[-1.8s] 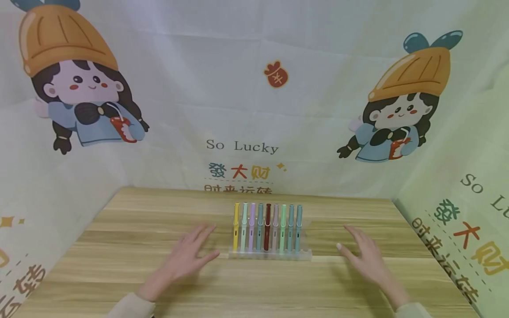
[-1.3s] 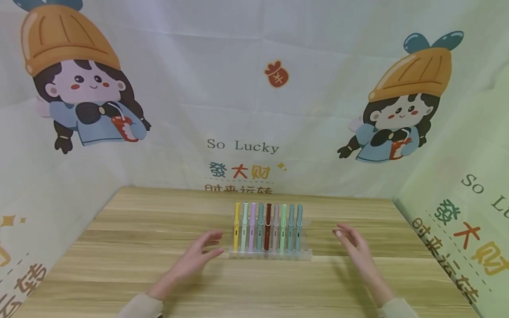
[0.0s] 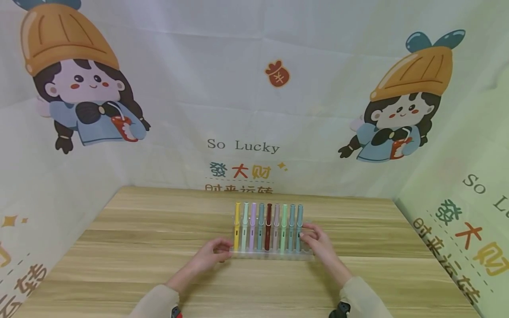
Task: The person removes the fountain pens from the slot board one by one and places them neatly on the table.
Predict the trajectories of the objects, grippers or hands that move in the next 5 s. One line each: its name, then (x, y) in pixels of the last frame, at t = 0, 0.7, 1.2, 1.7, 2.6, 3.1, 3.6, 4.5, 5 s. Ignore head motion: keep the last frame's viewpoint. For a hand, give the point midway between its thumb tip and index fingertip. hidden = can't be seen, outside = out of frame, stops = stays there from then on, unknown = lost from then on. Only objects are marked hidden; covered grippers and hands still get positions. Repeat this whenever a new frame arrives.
blue-gray fountain pen: (299, 229) (300, 229) (303, 225) (315, 225) (322, 240) (320, 244) (320, 244) hidden hidden
right hand: (293, 225) (292, 224) (295, 218) (306, 217) (311, 231) (309, 235) (311, 233) (292, 224) (286, 222)

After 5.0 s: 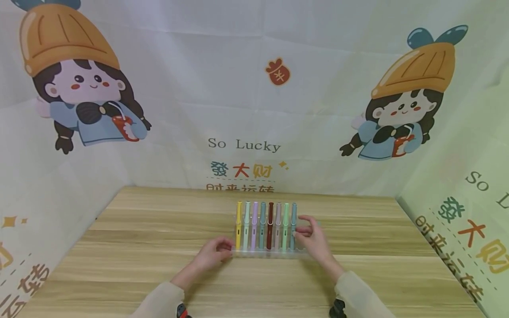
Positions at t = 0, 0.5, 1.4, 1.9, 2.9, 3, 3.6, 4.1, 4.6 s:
blue-gray fountain pen: (293, 227) (294, 227) (311, 223) (329, 229) (330, 244) stops
right hand: (287, 221) (287, 219) (302, 213) (318, 219) (318, 233) (318, 233) (318, 233) (317, 227) (303, 224)

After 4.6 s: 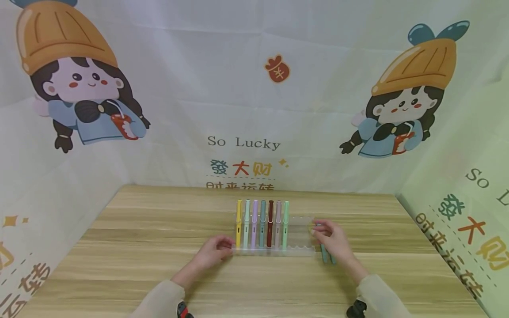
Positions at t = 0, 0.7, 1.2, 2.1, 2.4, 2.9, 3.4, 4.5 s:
light green fountain pen: (285, 224) (285, 224) (285, 224) (288, 222) (293, 219) (307, 222) (320, 226) (338, 239)
right hand: (303, 222) (284, 221) (280, 219) (281, 214) (286, 210) (298, 212) (309, 216) (325, 227)

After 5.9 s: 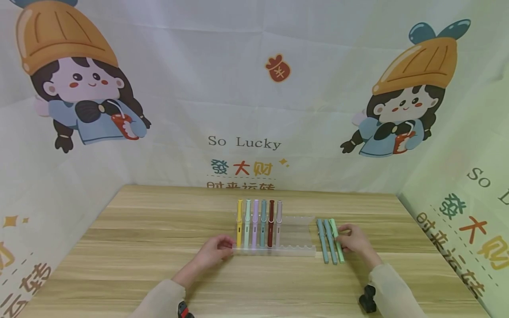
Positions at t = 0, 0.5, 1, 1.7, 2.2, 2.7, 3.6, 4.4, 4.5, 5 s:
dusty pink fountain pen: (278, 224) (278, 224) (278, 224) (278, 224) (278, 224) (279, 224) (282, 220) (303, 219) (306, 219) (320, 223)
right hand: (326, 229) (317, 222) (303, 224) (281, 221) (274, 219) (273, 217) (275, 211) (295, 211) (297, 211) (310, 214)

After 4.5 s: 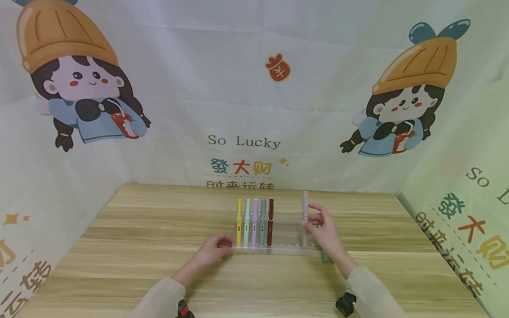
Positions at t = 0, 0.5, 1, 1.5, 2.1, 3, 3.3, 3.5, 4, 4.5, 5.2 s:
dusty pink fountain pen: (305, 218) (320, 222) (333, 228) (344, 234) (346, 240) stops
right hand: (297, 210) (310, 213) (322, 218) (332, 224) (332, 230) (331, 229) (331, 230) (331, 230) (327, 223) (308, 224) (281, 221)

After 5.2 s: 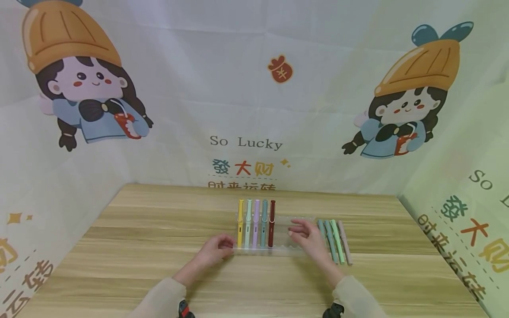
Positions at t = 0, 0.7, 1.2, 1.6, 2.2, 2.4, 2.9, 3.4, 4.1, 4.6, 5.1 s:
dark red fountain pen: (272, 223) (272, 223) (271, 223) (272, 223) (278, 218) (284, 219) (304, 218) (320, 219) (342, 226) (352, 235) (354, 241)
right hand: (282, 222) (270, 219) (267, 217) (267, 217) (272, 211) (278, 210) (295, 210) (310, 210) (329, 215) (337, 223) (341, 230)

